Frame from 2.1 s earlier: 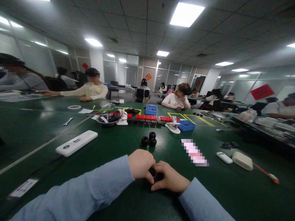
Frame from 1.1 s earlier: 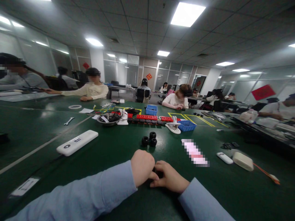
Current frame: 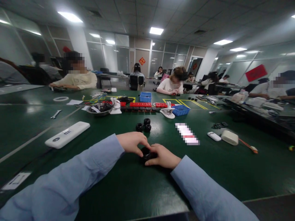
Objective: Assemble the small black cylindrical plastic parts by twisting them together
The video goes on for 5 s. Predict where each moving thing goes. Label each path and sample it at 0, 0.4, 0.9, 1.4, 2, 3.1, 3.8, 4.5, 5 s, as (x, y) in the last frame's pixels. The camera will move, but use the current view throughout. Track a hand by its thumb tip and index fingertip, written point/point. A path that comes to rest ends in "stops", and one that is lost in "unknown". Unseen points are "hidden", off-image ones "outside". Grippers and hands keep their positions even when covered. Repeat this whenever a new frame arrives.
left hand: (142, 156)/(151, 151) (145, 158)/(146, 149) (154, 148)/(140, 144) (141, 156)/(150, 146) (142, 159)/(151, 152) (154, 154)/(141, 150) (150, 144)/(149, 137) (145, 161)/(152, 154) (150, 158)/(142, 151)

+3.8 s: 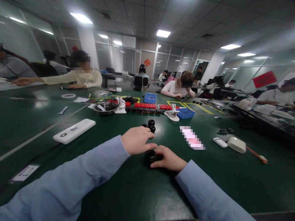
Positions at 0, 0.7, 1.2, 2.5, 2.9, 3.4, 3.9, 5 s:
left hand: (156, 146)/(155, 138) (150, 163)/(158, 156) (155, 160)/(147, 152) (148, 162)/(157, 155) (152, 165)/(152, 153) (157, 166)/(147, 150) (166, 160)/(145, 153) (147, 161)/(158, 150)

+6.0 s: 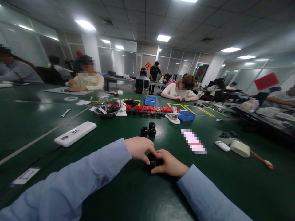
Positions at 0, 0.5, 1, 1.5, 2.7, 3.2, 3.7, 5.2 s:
left hand: (149, 165)/(158, 158) (149, 165)/(157, 157) (152, 168)/(151, 156) (158, 167)/(147, 155) (149, 168)/(158, 161) (152, 167)/(157, 161) (154, 170)/(153, 159) (149, 165)/(158, 156)

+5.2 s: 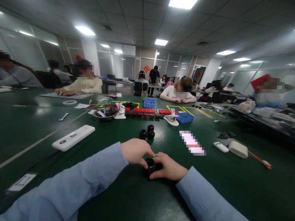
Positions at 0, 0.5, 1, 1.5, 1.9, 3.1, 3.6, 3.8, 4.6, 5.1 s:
left hand: (147, 168)/(156, 159) (147, 169)/(155, 162) (148, 169)/(154, 162) (152, 170)/(147, 161) (159, 171)/(144, 161) (146, 174)/(158, 166) (146, 174)/(158, 166) (146, 175)/(157, 165) (157, 177)/(146, 162) (166, 171)/(145, 162)

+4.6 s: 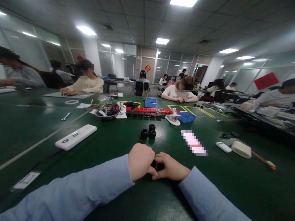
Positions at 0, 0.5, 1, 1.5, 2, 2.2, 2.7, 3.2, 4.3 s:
left hand: (158, 176)/(148, 162) (168, 170)/(147, 162) (154, 171)/(157, 162) (150, 172)/(159, 165) (150, 173)/(158, 163) (151, 174)/(157, 163) (156, 175)/(152, 160) (161, 169)/(150, 161) (150, 173)/(159, 164)

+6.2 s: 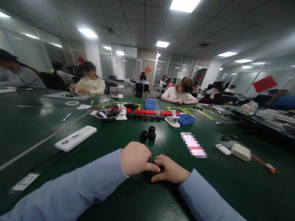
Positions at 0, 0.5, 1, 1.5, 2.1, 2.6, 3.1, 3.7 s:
left hand: (160, 171)/(146, 161) (148, 173)/(156, 168) (150, 176)/(158, 166) (152, 177)/(153, 165) (161, 176)/(147, 163) (167, 171)/(146, 164) (152, 173)/(159, 161) (149, 172)/(159, 166)

